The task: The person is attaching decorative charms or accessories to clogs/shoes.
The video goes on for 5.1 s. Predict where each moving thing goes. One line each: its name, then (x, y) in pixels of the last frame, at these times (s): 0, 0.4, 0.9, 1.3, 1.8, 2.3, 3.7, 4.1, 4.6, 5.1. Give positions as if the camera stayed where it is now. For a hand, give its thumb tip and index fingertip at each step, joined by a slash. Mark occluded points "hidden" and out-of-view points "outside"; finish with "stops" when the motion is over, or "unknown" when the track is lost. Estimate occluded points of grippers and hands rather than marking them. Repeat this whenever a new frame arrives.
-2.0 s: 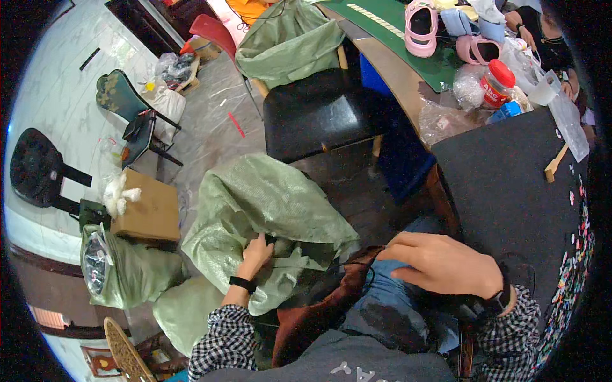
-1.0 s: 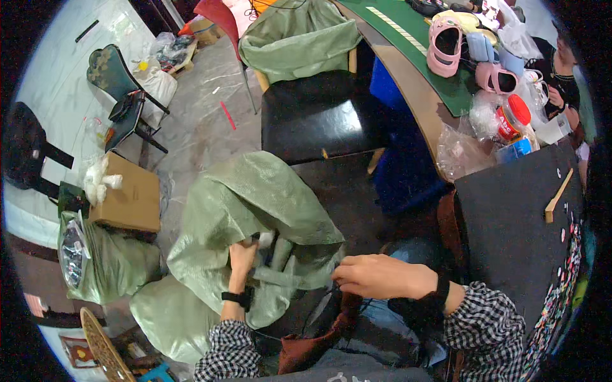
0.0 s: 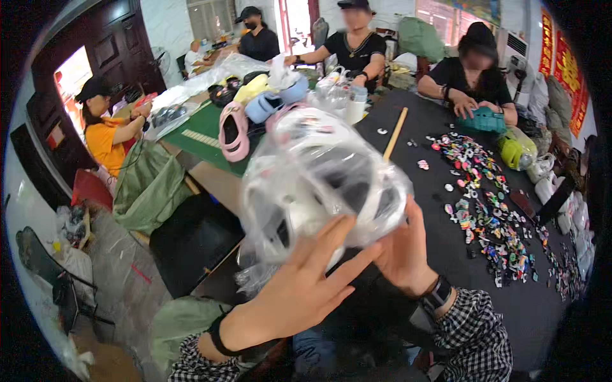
clear plastic bag: (320, 186) (364, 194) (353, 204) (377, 206) (362, 236) (367, 240) (299, 195) (310, 191) (310, 191) (279, 199)
white clog with purple and avocado charms: (287, 205) (325, 211) (319, 209) (323, 213) (326, 242) (332, 243) (417, 259) (404, 261) (397, 248) (389, 266)
white clog with blue flower charm: (339, 167) (377, 180) (372, 183) (376, 179) (361, 194) (380, 201) (474, 262) (458, 275) (449, 279) (447, 277)
left hand: (349, 291)/(375, 249) (300, 262)/(305, 231) (323, 266)/(322, 224) (353, 288)/(365, 261) (385, 353)/(413, 345) (262, 238)/(265, 223) (288, 224)/(275, 194) (337, 285)/(337, 252) (413, 340)/(433, 315) (263, 246)/(245, 232)
right hand: (409, 196)/(368, 191) (424, 201)/(413, 192) (408, 203)/(404, 193) (388, 254)/(376, 240) (399, 258)/(392, 247) (401, 280)/(402, 261) (430, 317)/(448, 305) (385, 329)/(397, 316) (376, 351)/(393, 341) (391, 340)/(399, 326)

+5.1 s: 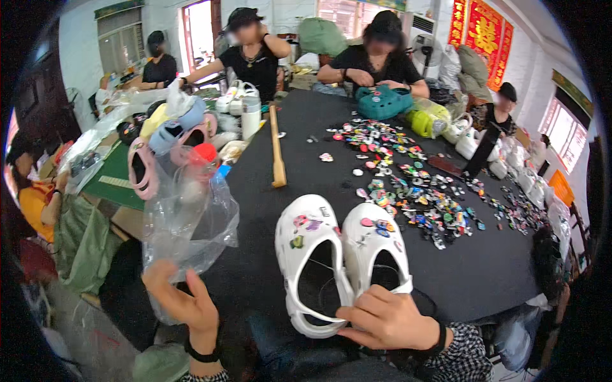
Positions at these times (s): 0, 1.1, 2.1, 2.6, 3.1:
clear plastic bag: (189, 224) (175, 92) (157, 153) (179, 149) (179, 149)
white clog with purple and avocado charms: (311, 263) (311, 246) (314, 253) stops
white clog with blue flower charm: (376, 258) (380, 253) (381, 255) (384, 259) (390, 264)
left hand: (189, 272)/(168, 262) (170, 129)/(171, 110) (162, 200)/(156, 182) (174, 220)/(177, 204) (345, 322)/(361, 291)
right hand: (344, 330)/(344, 315) (349, 338)/(348, 323) (343, 339)/(340, 320) (388, 305)/(385, 300) (398, 220)/(380, 225)

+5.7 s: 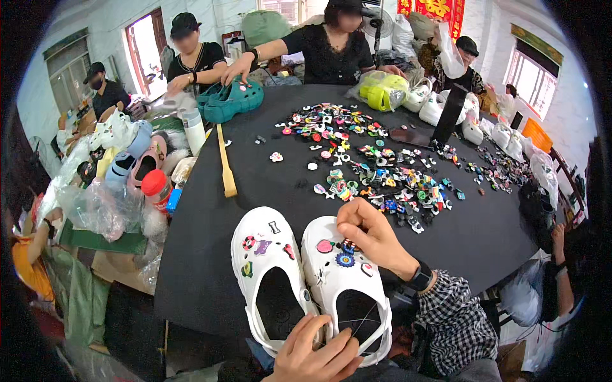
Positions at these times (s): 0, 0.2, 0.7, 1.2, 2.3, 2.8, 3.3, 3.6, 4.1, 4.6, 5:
white clog with blue flower charm: (346, 285) (345, 288) (343, 293) (348, 294) (346, 294) (347, 295) (344, 294) (346, 292) (347, 292) (348, 299) (346, 299)
small dark blue charm: (346, 246) hidden hidden hidden (347, 262) hidden hidden hidden hidden hidden hidden
left hand: (360, 355)/(352, 341) (362, 356)/(353, 342) (356, 353)/(348, 343) (358, 352)/(350, 343) (358, 353)/(348, 344) (359, 353)/(349, 343) (358, 353)/(347, 342) (360, 352)/(350, 339) (357, 353)/(347, 342) (361, 357)/(349, 344) (291, 346)/(289, 327)
right hand: (336, 229)/(336, 223) (330, 260)/(331, 249) (332, 254)/(354, 243) (350, 255)/(365, 246) (355, 264)/(344, 255) (329, 253)/(340, 240) (307, 251)/(318, 237) (298, 239)/(312, 230) (371, 186)/(379, 186) (336, 277)/(331, 269) (347, 281)/(338, 266)

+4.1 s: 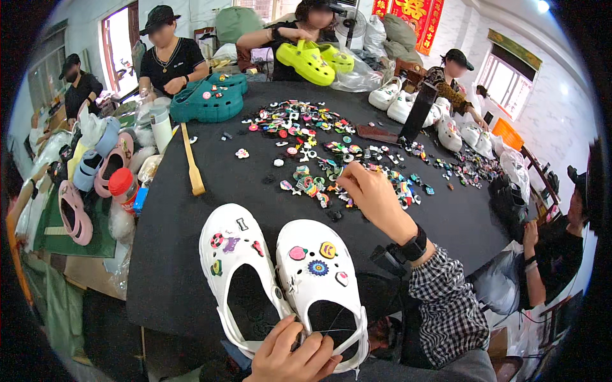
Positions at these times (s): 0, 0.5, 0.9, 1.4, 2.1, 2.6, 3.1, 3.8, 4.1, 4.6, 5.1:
white clog with purple and avocado charms: (239, 275) (243, 275) (240, 281) (244, 288) (238, 278) (251, 279) (247, 281) (245, 284) (244, 285) (247, 288) (234, 287)
white clog with blue flower charm: (320, 288) (323, 295) (321, 296) (320, 275) (339, 281) stops
left hand: (336, 350)/(326, 340) (341, 353)/(328, 341) (268, 346)/(265, 328) (215, 339)/(209, 332) (265, 319)/(254, 279) (279, 324)/(273, 289) (265, 317)/(255, 282) (308, 357)/(294, 333) (297, 346)/(287, 321) (282, 360)/(262, 327) (257, 318)/(255, 297)
right hand: (340, 182)/(348, 182) (309, 273)/(303, 266) (319, 277)/(309, 263) (330, 262)/(306, 252) (263, 266)/(235, 246) (265, 280)/(255, 259) (276, 261)/(256, 250) (334, 205)/(327, 202) (326, 215)/(317, 206) (319, 338)/(292, 324) (301, 354)/(273, 347)

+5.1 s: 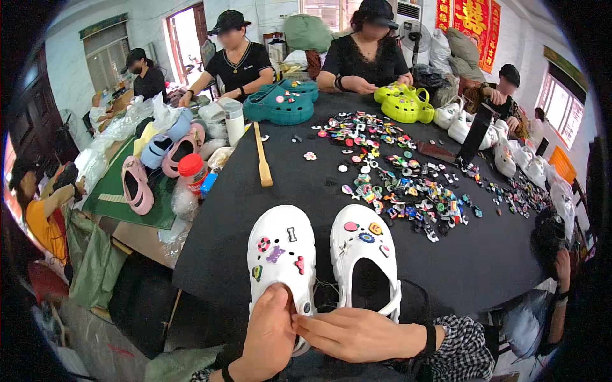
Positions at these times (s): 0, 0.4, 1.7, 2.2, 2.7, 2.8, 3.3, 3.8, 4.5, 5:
white clog with purple and avocado charms: (281, 269) (279, 273) (282, 270) (283, 275) (274, 271) (276, 262) (302, 276) (296, 272) (218, 252) (152, 221)
white clog with blue flower charm: (364, 263) (364, 263) (364, 263) (364, 263) (364, 263) (364, 263) (370, 281) (371, 282) (315, 276) (230, 276)
left hand: (294, 300)/(298, 282) (295, 295)/(301, 292) (274, 314)/(280, 310) (279, 313)/(281, 307) (285, 311)/(284, 305) (281, 309)/(281, 296) (355, 332)/(334, 308) (352, 325)/(335, 312) (269, 308)/(258, 298) (173, 282)/(163, 268)
right hand: (323, 341)/(301, 328) (327, 352)/(304, 336) (313, 306)/(317, 296) (365, 239)/(377, 235) (381, 260)/(372, 241) (383, 264)/(376, 247) (369, 266)/(384, 267) (391, 237)/(404, 241) (319, 320)/(311, 280) (336, 264)/(328, 255)

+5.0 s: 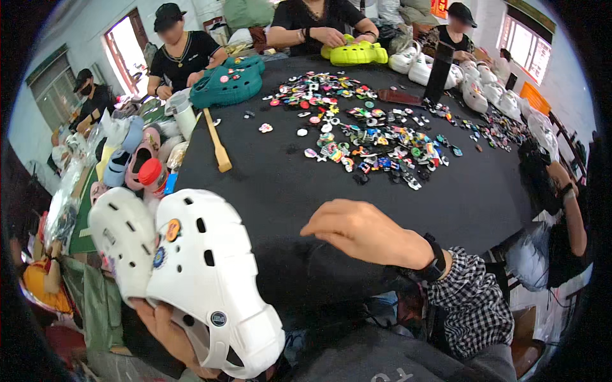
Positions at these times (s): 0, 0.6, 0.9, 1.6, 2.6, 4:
white clog with purple and avocado charms: (124, 244) (151, 247) (191, 246) (245, 240) (236, 253) (213, 255)
white clog with blue flower charm: (215, 277) (238, 280) (284, 281) (336, 285) (355, 322) (392, 315)
left hand: (162, 300)/(149, 288) (189, 295)/(172, 271) (236, 305)/(220, 279) (271, 274)/(247, 242) (257, 276)/(237, 249) (203, 286)/(209, 270)
right hand: (319, 238)/(308, 230) (330, 227)/(327, 218) (379, 226)/(375, 215) (395, 177)/(389, 173) (406, 331)/(381, 300) (430, 325)/(432, 238)

